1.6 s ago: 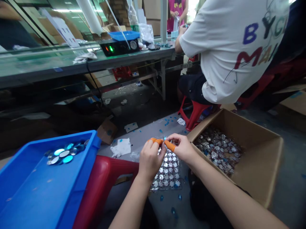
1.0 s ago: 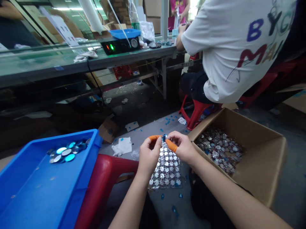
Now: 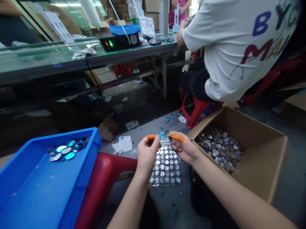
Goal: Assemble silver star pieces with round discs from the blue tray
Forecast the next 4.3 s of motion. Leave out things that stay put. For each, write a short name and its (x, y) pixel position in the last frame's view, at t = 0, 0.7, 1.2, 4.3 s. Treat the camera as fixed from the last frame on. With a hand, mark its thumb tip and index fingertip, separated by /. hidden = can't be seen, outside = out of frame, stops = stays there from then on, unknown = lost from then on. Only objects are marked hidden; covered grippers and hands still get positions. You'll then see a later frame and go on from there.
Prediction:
round mirror disc: (167, 134) (186, 135) (203, 124) (177, 146)
left hand: (159, 135)/(158, 138) (176, 168)/(174, 170) (178, 185)/(172, 187) (183, 148)/(172, 144)
right hand: (172, 136)/(171, 136) (190, 135)/(185, 139) (209, 126)/(203, 129) (227, 151)/(229, 151)

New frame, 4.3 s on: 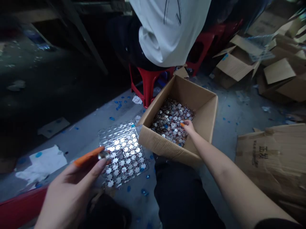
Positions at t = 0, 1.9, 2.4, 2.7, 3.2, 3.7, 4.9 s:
round mirror disc: (102, 155) (119, 156) (93, 160) (59, 173) (57, 166) (51, 167) (23, 185)
silver star piece: hidden hidden (119, 137) (82, 158) (59, 160) (53, 157) (26, 179)
left hand: (105, 159)/(98, 152) (122, 163)/(117, 152) (96, 167)/(91, 155) (65, 178)/(55, 167) (57, 176)/(50, 165) (52, 175)/(46, 162) outside/(15, 181)
right hand: (180, 123)/(182, 122) (172, 120)/(173, 122) (121, 134)/(123, 133) (80, 155)/(90, 151) (60, 160)/(68, 159) (53, 161)/(63, 163) (14, 186)/(45, 174)

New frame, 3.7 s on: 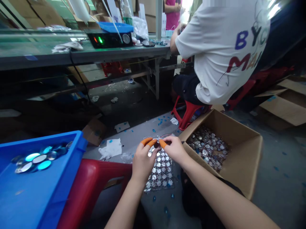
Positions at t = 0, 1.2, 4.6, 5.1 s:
left hand: (157, 148)/(156, 141) (152, 146)/(149, 144) unknown
right hand: (159, 142)/(159, 145) (156, 145)/(159, 146) (73, 162)/(69, 162) (75, 162)/(89, 150)

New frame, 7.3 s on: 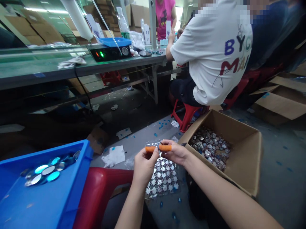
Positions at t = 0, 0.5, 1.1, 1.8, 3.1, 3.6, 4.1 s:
round mirror disc: (158, 147) (159, 146) (160, 146) (158, 143) (161, 145) (169, 137) (170, 134)
blue protective film: hidden hidden hidden (157, 143) (155, 145) (168, 163) hidden
left hand: (159, 148)/(158, 151) (160, 148)/(159, 151) (161, 148)/(159, 151) (156, 148)/(155, 149) (153, 144)/(151, 145) (167, 163)/(165, 165) (179, 166)/(176, 162)
right hand: (159, 147)/(162, 146) (161, 147)/(163, 145) (161, 146)/(163, 145) (160, 144)/(163, 141) (164, 146)/(163, 147) (173, 137)/(175, 139) (173, 135)/(174, 134)

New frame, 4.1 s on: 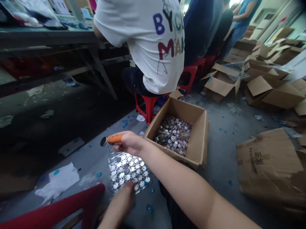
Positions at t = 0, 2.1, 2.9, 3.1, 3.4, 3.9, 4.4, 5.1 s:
round mirror disc: (104, 141) hidden (115, 159) (114, 164) (113, 167) (117, 168) (120, 167) (100, 163)
silver star piece: hidden hidden (130, 151) (122, 162) (117, 164) (120, 163) (122, 164) (101, 162)
right hand: (109, 141)/(109, 140) (166, 129)/(167, 129) (141, 149)/(140, 150) (129, 163)/(130, 164) (126, 167)/(126, 166) (127, 164)/(127, 166) (128, 163)/(127, 166) (102, 169)/(102, 158)

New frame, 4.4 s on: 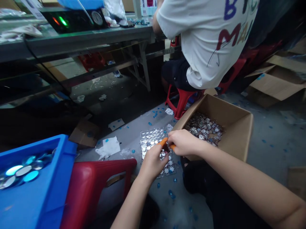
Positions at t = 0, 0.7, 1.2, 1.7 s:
round mirror disc: (166, 146) (157, 138) (158, 140) (159, 132)
silver star piece: (168, 145) (159, 138) (159, 138) (159, 133)
left hand: (166, 153)/(169, 141) (158, 145)/(153, 133) (157, 145)/(154, 135) (147, 140)/(143, 131)
right hand: (174, 146)/(171, 148) (162, 143)/(156, 135) (161, 145)/(156, 138) (165, 133)/(156, 130)

